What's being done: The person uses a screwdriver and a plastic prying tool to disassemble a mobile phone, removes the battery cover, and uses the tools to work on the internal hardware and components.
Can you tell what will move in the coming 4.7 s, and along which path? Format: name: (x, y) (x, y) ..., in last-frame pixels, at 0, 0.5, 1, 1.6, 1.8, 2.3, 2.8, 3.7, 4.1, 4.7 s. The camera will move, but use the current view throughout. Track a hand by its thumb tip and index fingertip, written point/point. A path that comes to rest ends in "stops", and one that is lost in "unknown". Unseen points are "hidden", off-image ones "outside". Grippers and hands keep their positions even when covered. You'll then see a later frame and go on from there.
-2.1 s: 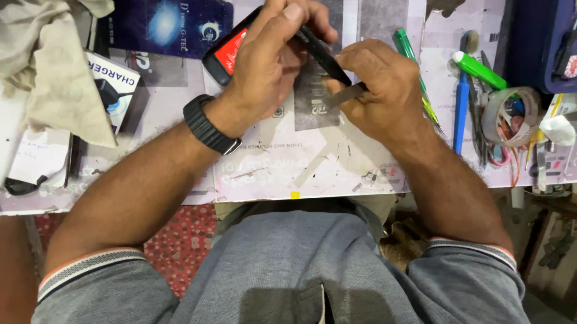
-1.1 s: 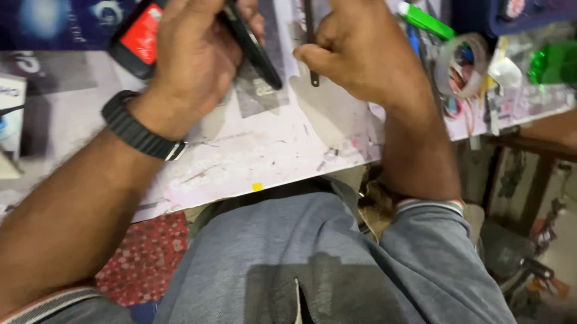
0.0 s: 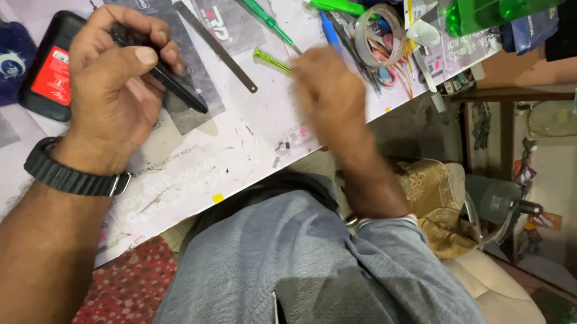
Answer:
black keypad phone body: (167, 77) (153, 82) (127, 105) (139, 105) (139, 104) (139, 106) (144, 82) (145, 75) stops
green utility knife: (337, 5) outside outside (197, 14) (200, 13) (205, 12) outside (261, 51) (235, 66) (231, 72)
left hand: (144, 54)/(145, 36) (136, 57)/(139, 43) (118, 44)/(134, 50) (125, 37)/(135, 53) (115, 32)/(132, 56) (111, 33)/(132, 60) (98, 27)/(124, 23) (99, 22)/(122, 29) (99, 20)/(127, 32) (93, 16)/(129, 28)
right hand: (297, 70)/(296, 54) (317, 15)/outside outside (185, 15)/(165, 7) (180, 23)/(173, 12) (185, 22)/(178, 14) outside (186, 52)/(181, 27) (172, 59)/(142, 36) (161, 61)/(137, 34)

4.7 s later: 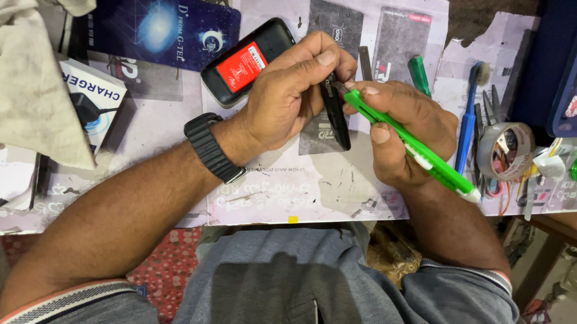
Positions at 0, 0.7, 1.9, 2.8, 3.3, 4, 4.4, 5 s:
green utility knife: (410, 144) (412, 146) (410, 148) (411, 150) (404, 155) (412, 156) (421, 147) (434, 123)
left hand: (324, 50)/(340, 67) (325, 50)/(342, 68) (325, 49)/(340, 69) (325, 53)/(338, 70) (326, 55)/(335, 74) (332, 58)/(338, 77) (331, 49)/(340, 71) (343, 97)/(343, 71)
right hand: (380, 122)/(370, 91) (382, 123)/(374, 93) (380, 119)/(374, 93) (375, 120)/(375, 101) (369, 122)/(368, 103) (371, 123)/(368, 104) (378, 111)/(376, 91) (393, 97)/(386, 82)

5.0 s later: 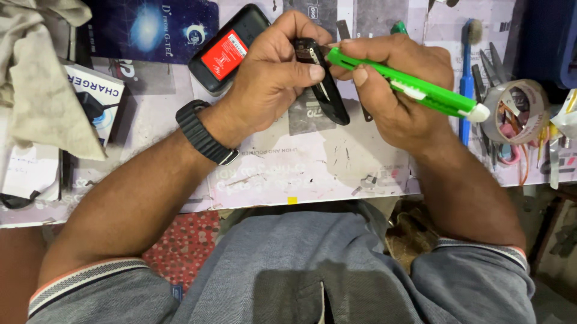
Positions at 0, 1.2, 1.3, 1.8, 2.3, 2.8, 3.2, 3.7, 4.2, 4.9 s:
black keypad phone body: (322, 83) (326, 87) (324, 88) (322, 94) (321, 97) (322, 98) (320, 102) (315, 105) (312, 105) (321, 96)
green utility knife: (406, 85) (409, 103) (409, 102) (404, 102) (396, 110) (395, 111) (391, 115) (385, 118) (472, 54) (384, 16)
left hand: (320, 73)/(318, 46) (317, 73)/(319, 47) (314, 59)/(318, 50) (310, 48)/(318, 51) (306, 56)/(314, 58) (304, 63)/(313, 61) (304, 63)/(314, 59) (301, 63)/(307, 60) (303, 53)/(307, 57) (304, 57)/(315, 56)
right hand: (361, 63)/(351, 48) (364, 81)/(354, 60) (362, 80)/(352, 59) (360, 79)/(350, 60) (352, 94)/(340, 71) (352, 96)/(341, 74) (348, 98)/(337, 78) (348, 101)/(334, 83) (419, 52)/(424, 56) (366, 54)/(391, 44)

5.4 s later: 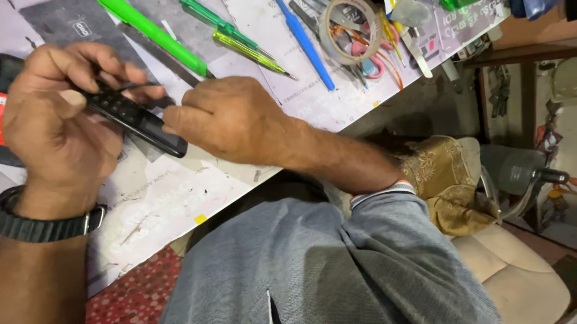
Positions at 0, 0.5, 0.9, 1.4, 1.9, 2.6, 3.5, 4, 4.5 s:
black keypad phone body: (133, 119) (128, 124) (123, 128) (118, 123) (116, 122) (118, 121) (123, 120) (111, 127) (130, 140)
light blue plastic prying pick: hidden hidden hidden hidden (352, 72) (350, 75) (361, 66) (369, 60) hidden
left hand: (74, 101)/(89, 99) (67, 98)/(83, 101) (65, 104)/(81, 100) (60, 105)/(72, 106) (57, 100)/(69, 106) (56, 94)/(69, 105) (64, 99)/(79, 105) (50, 108)/(65, 112) (85, 103)/(88, 101)
right hand: (171, 131)/(177, 121) (168, 142)/(171, 132) (169, 157)/(174, 142) (311, 88)/(323, 64) (371, 53)/(371, 37) (349, 84)/(356, 64) (365, 60)/(366, 54) (376, 65)/(375, 49) (138, 100)/(128, 93)

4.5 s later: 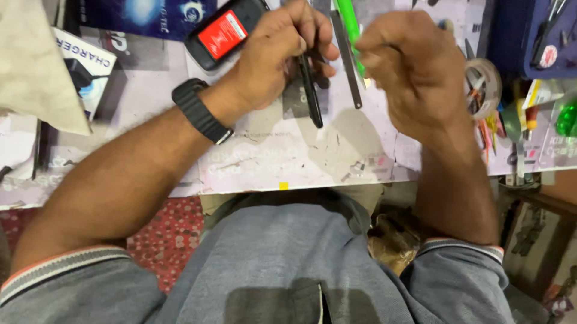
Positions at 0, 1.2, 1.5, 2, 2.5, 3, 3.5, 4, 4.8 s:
black keypad phone body: (309, 87) (313, 83) (314, 83) (316, 84) (317, 84) (319, 79) stops
light blue plastic prying pick: hidden (349, 37) (348, 36) (327, 49) (326, 49) (322, 37) (326, 38) (329, 56) (343, 95)
left hand: (302, 42)/(307, 42) (308, 43)/(312, 41) (308, 41)/(313, 39) (308, 42)/(314, 43) (310, 40)/(316, 43) (312, 38)/(315, 39) (317, 36)/(320, 36) (314, 35)/(316, 41) (308, 38)/(304, 49)
right hand: (367, 62)/(371, 53) (353, 48)/(353, 39) (351, 52)/(363, 30) (330, 56)/(345, 35) (330, 56)/(344, 38) (328, 45)/(331, 33) (336, 42)/(336, 34) (337, 63)/(339, 53) (349, 100)/(354, 86)

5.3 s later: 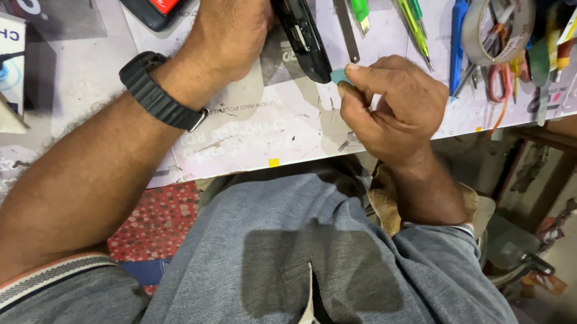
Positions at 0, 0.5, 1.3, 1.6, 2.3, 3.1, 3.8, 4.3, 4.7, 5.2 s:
black keypad phone body: (300, 36) (298, 40) (293, 34) (293, 35) (272, 33) (286, 36) (305, 4) outside outside (310, 13)
light blue plastic prying pick: (341, 76) (336, 73) outside outside outside (316, 36) (329, 4) (334, 0) (339, 0) outside
left hand: outside/(269, 13) outside/(280, 12) outside outside outside outside (293, 8)/outside (296, 4)/outside (299, 5)/outside (318, 36)/outside
right hand: (344, 82)/(353, 71) (342, 75)/(361, 52) outside outside outside (279, 77)/(307, 24) (314, 47)/(320, 3) (315, 35)/(324, 2) (329, 27)/outside outside

